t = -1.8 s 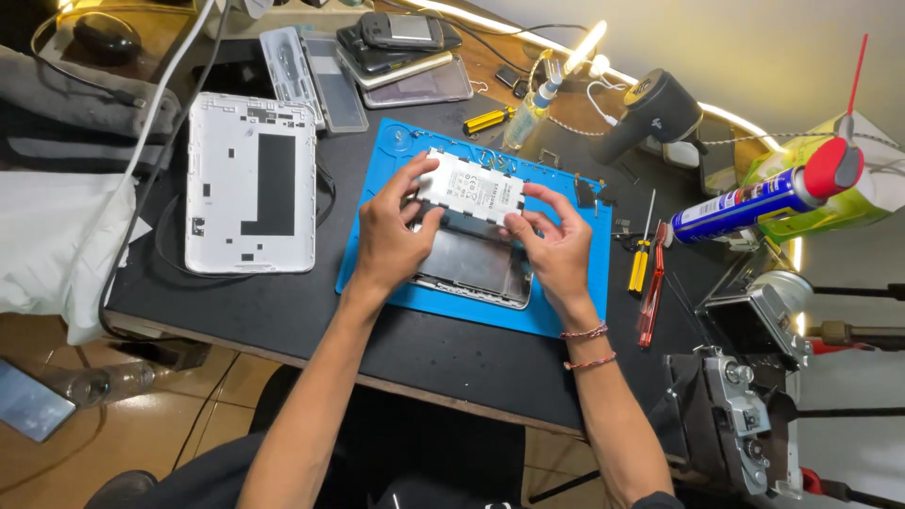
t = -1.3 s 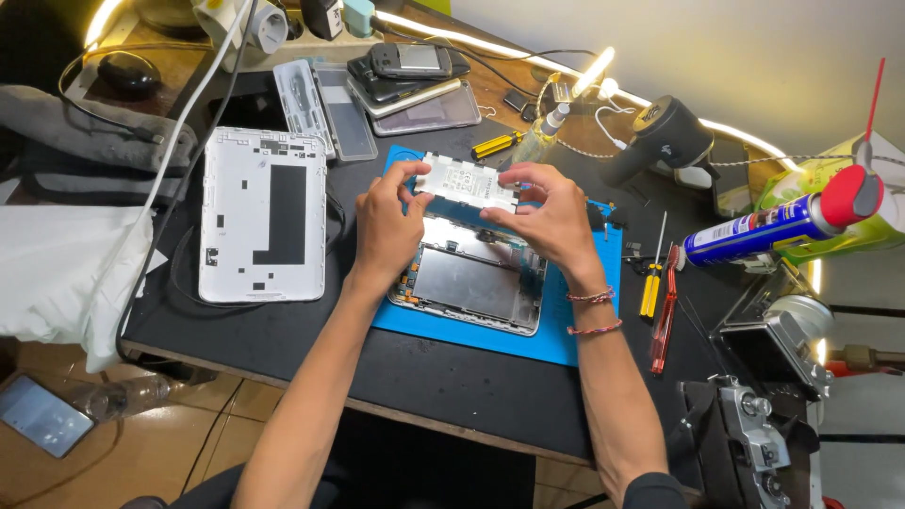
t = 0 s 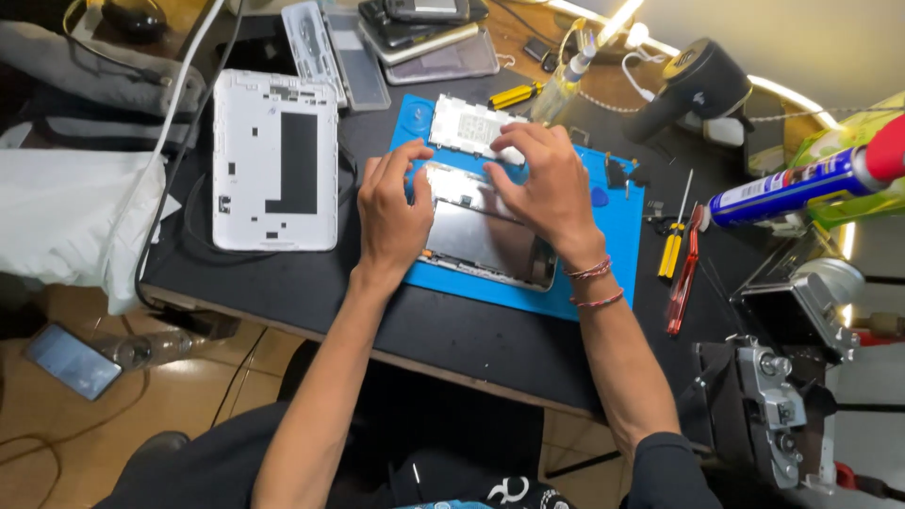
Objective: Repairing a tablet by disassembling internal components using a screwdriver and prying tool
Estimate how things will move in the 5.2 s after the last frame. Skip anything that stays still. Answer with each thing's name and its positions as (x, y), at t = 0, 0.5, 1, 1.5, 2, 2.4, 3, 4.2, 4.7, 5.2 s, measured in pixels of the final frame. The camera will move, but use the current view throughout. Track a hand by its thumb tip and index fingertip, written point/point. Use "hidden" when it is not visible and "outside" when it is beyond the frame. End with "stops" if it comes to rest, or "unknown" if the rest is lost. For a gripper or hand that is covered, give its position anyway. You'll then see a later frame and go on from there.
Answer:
left hand: (420, 170)/(431, 156) (443, 221)/(462, 206) (448, 221)/(462, 207) (449, 222)/(462, 209) (449, 223)/(462, 212) (450, 223)/(461, 215) (449, 223)/(463, 216) (460, 225)/(471, 219) (449, 219)/(464, 201) (395, 199)/(406, 184)
right hand: (491, 167)/(496, 153) (530, 210)/(533, 204) (508, 219)/(510, 213) (507, 220)/(508, 215) (513, 216)/(510, 208) (544, 205)/(534, 196) (595, 197)/(589, 189) (595, 210)/(612, 230) (561, 212)/(572, 217) (473, 241)/(470, 237)

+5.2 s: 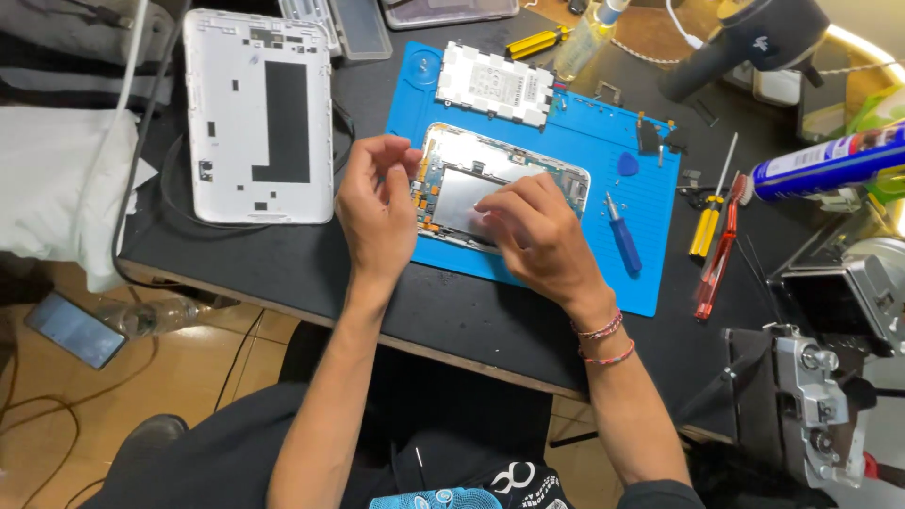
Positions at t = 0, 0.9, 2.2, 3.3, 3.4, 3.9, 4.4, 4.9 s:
small blue screwdriver: (622, 236) hidden (630, 167) (655, 163) (645, 167) (639, 190) (631, 198) (634, 198)
left hand: (393, 165)/(406, 148) (516, 228)/(541, 218) (473, 207)/(496, 181) (517, 225)/(545, 222) (527, 222)/(554, 218) (545, 179)/(584, 182) (521, 157)/(564, 159) (527, 164)/(567, 169)
right hand: (481, 215)/(479, 210) (601, 196)/(618, 202) (620, 178)/(628, 160) (630, 164)/(651, 146) (637, 161)/(644, 146) (612, 191)/(644, 165) (606, 198)/(640, 174) (606, 198)/(641, 176)

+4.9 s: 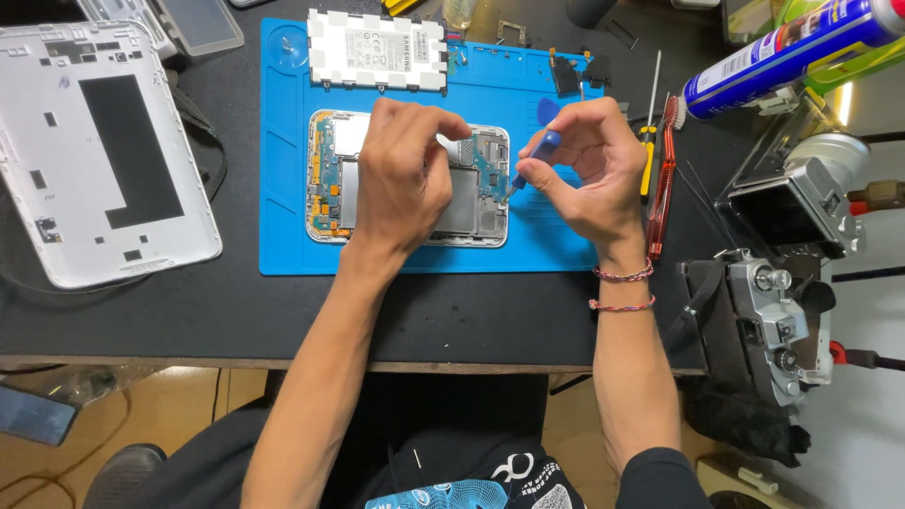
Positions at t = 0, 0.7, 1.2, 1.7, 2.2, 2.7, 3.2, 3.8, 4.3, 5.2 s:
small blue screwdriver: (534, 161) (521, 168) (532, 172) (534, 168) (529, 179) (525, 177) (522, 181) (522, 174) (527, 173) (519, 185)
left hand: (423, 140)/(465, 138) (434, 152)/(464, 149) (441, 156)/(468, 153) (446, 162)/(474, 160) (449, 166)/(475, 165) (452, 167)/(475, 166) (457, 168)/(481, 172) stops
right hand: (515, 162)/(548, 128) (503, 186)/(530, 157) (527, 179)/(548, 149) (511, 185)/(555, 156) (527, 186)/(548, 167) (507, 198)/(531, 163) (515, 184)/(524, 170) (510, 176)/(525, 154) (513, 179)/(529, 149) (506, 185)/(513, 182)

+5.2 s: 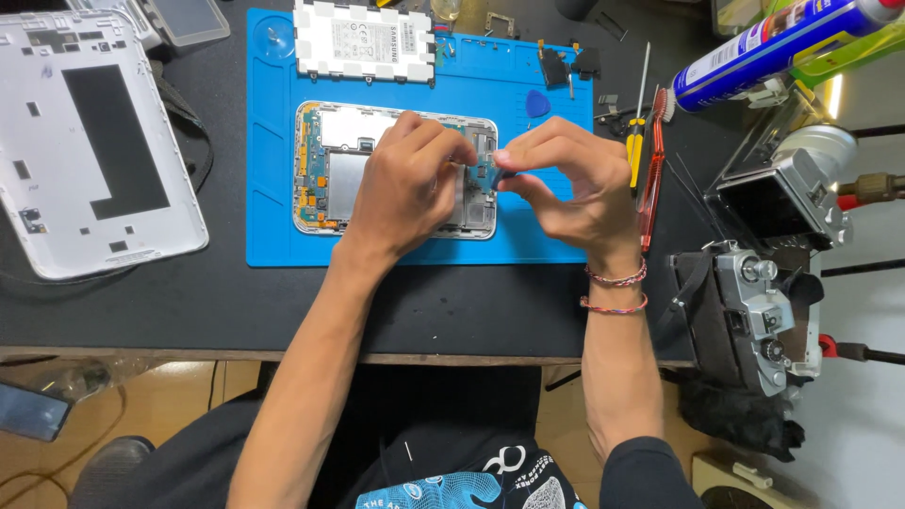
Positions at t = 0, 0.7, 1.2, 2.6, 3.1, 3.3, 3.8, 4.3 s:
small blue screwdriver: (505, 173) (503, 164) (522, 156) (501, 186) (489, 186) (489, 188) (488, 185) hidden
left hand: (449, 157)/(468, 166) (449, 158)/(468, 164) (450, 155)/(468, 164) (438, 170)/(453, 174) stops
right hand: (492, 173)/(498, 170) (490, 168)/(509, 148) (498, 161)/(537, 132) (529, 190)/(486, 183) (486, 188)/(537, 186) (499, 198)/(516, 188) (501, 185)/(511, 191) (535, 187)/(518, 190)

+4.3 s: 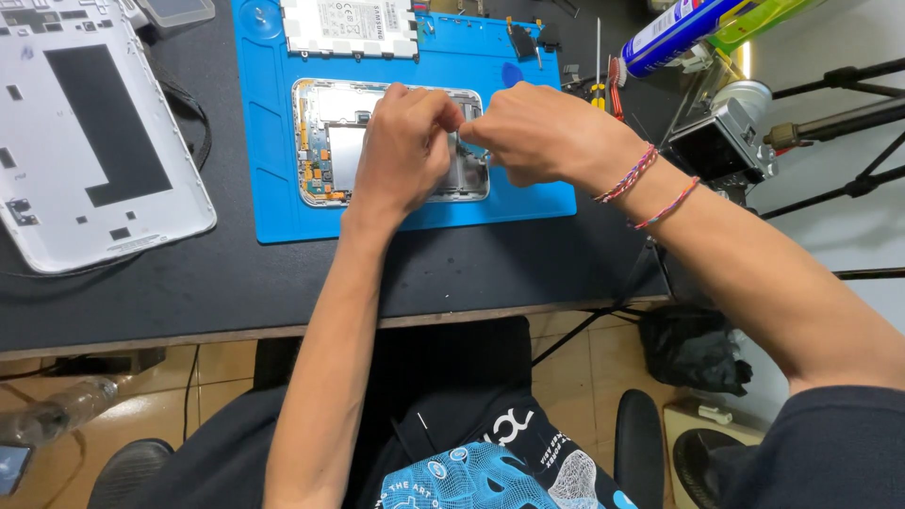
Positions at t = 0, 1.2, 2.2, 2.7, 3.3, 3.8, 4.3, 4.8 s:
small blue screwdriver: hidden hidden hidden (491, 150) (496, 145) (514, 147) (516, 123) (528, 135)
left hand: (433, 130)/(450, 132) (421, 121)/(448, 82) (413, 125)/(442, 85) (418, 126)/(444, 91) (419, 123)/(446, 90) (419, 115)/(444, 80) (428, 116)/(450, 100) (422, 112)/(444, 88)
right hand: (525, 141)/(511, 144) (515, 141)/(511, 150) (522, 137)/(524, 147) (499, 159)/(522, 140) (528, 141)/(533, 144) (533, 141)/(539, 138) (504, 128)/(499, 115) (513, 140)/(516, 131)

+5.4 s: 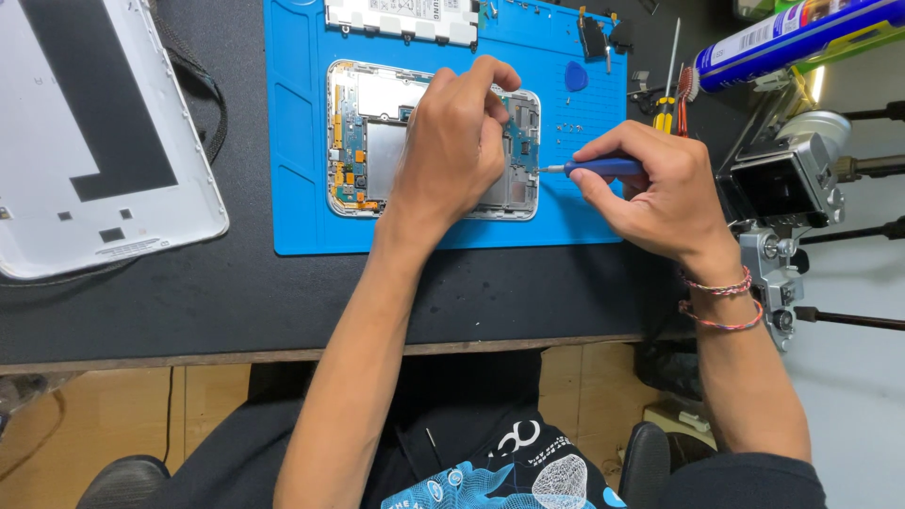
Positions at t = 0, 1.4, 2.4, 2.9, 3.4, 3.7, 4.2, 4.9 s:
small blue screwdriver: (598, 168) (558, 160) (563, 166) (549, 172) (549, 173) (549, 172) (550, 170) (566, 134)
left hand: (478, 119)/(511, 89) (476, 127)/(510, 97) (476, 127)/(513, 97) (476, 129)/(509, 100) (477, 130)/(509, 103) (472, 134)/(510, 106) (486, 133)/(519, 116) (529, 139)/(538, 132)
right hand: (577, 172)/(581, 165) (563, 173)/(569, 162) (556, 171)/(579, 169) (543, 170)/(575, 208) (557, 186)/(608, 185) (590, 153)/(600, 178) (557, 168)/(584, 170) (563, 135)/(558, 121)

